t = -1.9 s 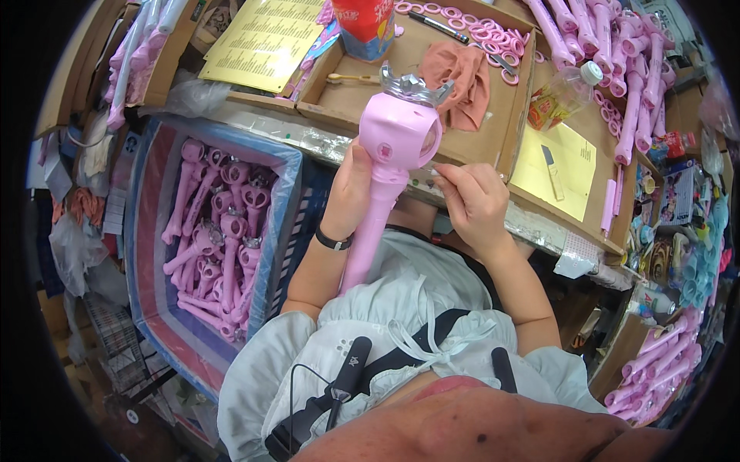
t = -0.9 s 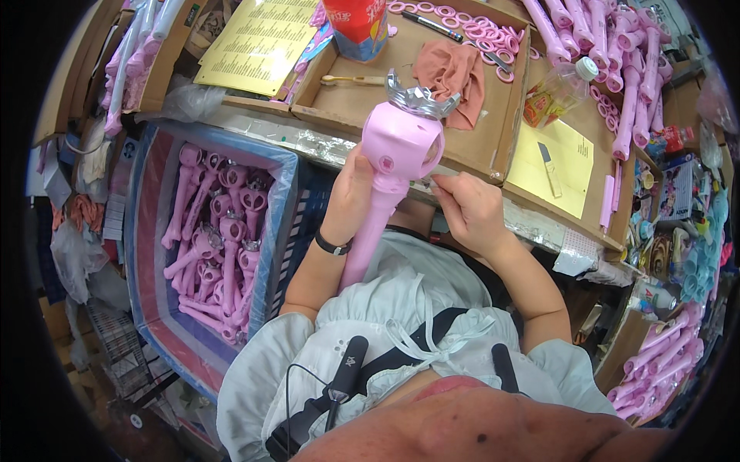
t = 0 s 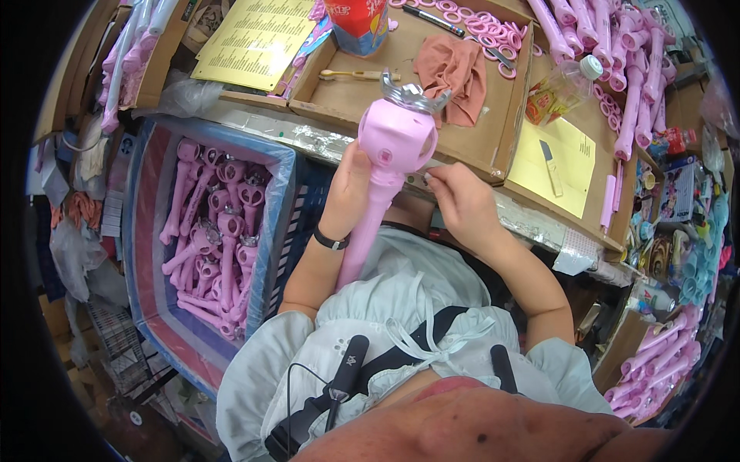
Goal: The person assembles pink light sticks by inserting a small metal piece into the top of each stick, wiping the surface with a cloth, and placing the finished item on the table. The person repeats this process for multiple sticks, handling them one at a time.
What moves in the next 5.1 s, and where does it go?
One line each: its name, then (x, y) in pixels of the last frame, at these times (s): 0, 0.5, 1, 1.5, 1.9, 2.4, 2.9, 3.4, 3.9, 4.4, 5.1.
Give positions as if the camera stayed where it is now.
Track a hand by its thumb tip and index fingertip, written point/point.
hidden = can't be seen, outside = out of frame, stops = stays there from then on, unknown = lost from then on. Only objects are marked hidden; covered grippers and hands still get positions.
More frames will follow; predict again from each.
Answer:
pink light stick with silver crown: (383, 187) (364, 181) (380, 185) (385, 186) (370, 167) (398, 140) (397, 146) (391, 152) (405, 150) (416, 140) (401, 140)
small metal screwdriver: (425, 176) (421, 175) (439, 175) (427, 175) (432, 198) (436, 222) (441, 234) (445, 236) (459, 212) (468, 206) (448, 219)
left hand: (361, 152)/(380, 141) (327, 132)/(380, 137) (358, 144)/(379, 130) (366, 149)/(375, 127) (327, 132)/(362, 111) (410, 147)/(397, 113) (386, 141)/(390, 105) (358, 124)/(380, 98) (366, 95)/(342, 66) (337, 94)/(335, 72) (366, 99)/(324, 79)
right hand: (430, 181)/(434, 177) (433, 188)/(438, 178) (432, 178)/(434, 170) (431, 181)/(436, 174) (437, 183)/(445, 202) (399, 231)/(427, 219) (405, 245)/(431, 231) (408, 248)/(435, 233) (432, 248)/(451, 225) (429, 235)/(451, 217) (433, 225)/(450, 210)

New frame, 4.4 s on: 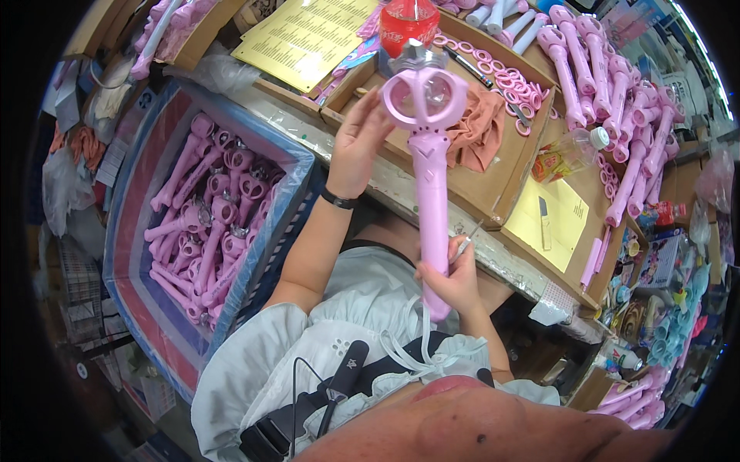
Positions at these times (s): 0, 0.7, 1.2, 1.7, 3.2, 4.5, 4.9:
pink light stick with silver crown: (430, 173) (418, 170) (390, 184) (378, 185) (376, 171) (379, 180) (383, 180)
small metal screwdriver: (465, 244) (442, 252) (539, 218) hidden hidden hidden hidden
left hand: (372, 113)/(373, 92) (398, 125)/(364, 96) (331, 158)/(407, 134) (313, 160)/(383, 127) (309, 167)/(331, 115) (370, 189)/(364, 144) (376, 191)/(366, 144)
right hand: (424, 263)/(447, 250) (427, 255)/(447, 244) (521, 222)/(514, 219) (572, 201)/(580, 192) (592, 203)/(593, 199) (478, 199)/(483, 195) (478, 201)/(483, 199)

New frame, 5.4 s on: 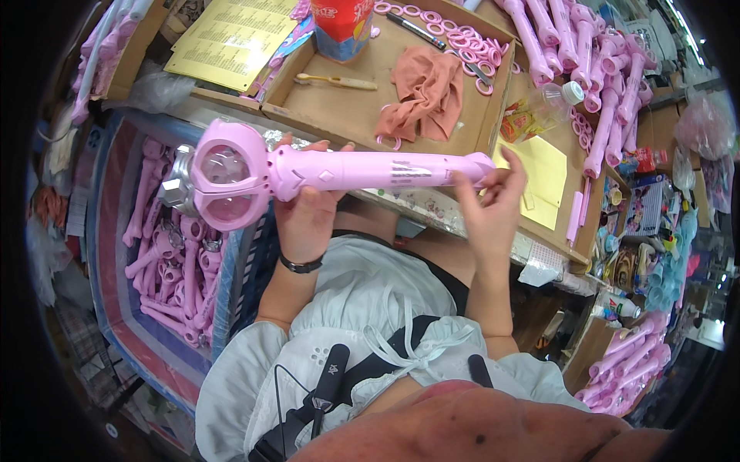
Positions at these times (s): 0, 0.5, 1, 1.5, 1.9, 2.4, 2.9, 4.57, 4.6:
pink light stick with silver crown: (324, 171) (344, 68) (349, 82) (364, 83) (381, 125) (382, 141) (372, 134) (614, 46) (613, 44)
clear sticker with printed text: (410, 173) (394, 141) (392, 172) (395, 160) hidden hidden hidden hidden hidden
left hand: (308, 190)/(289, 133) (344, 110)/(361, 71) (346, 102)/(414, 142) (412, 166)/(407, 127) (413, 161)/(400, 135) (353, 143)/(387, 124) (384, 177)/(398, 140) (373, 213)/(370, 209) (373, 213)/(370, 210)
right hand: (454, 177)/(490, 157) (397, 188)/(418, 164) (375, 247)/(373, 222) (384, 229)/(390, 201) (383, 237)/(391, 211) (379, 251)/(384, 224) (379, 252)/(387, 224) (596, 41)/(601, 46) (597, 38)/(601, 44)

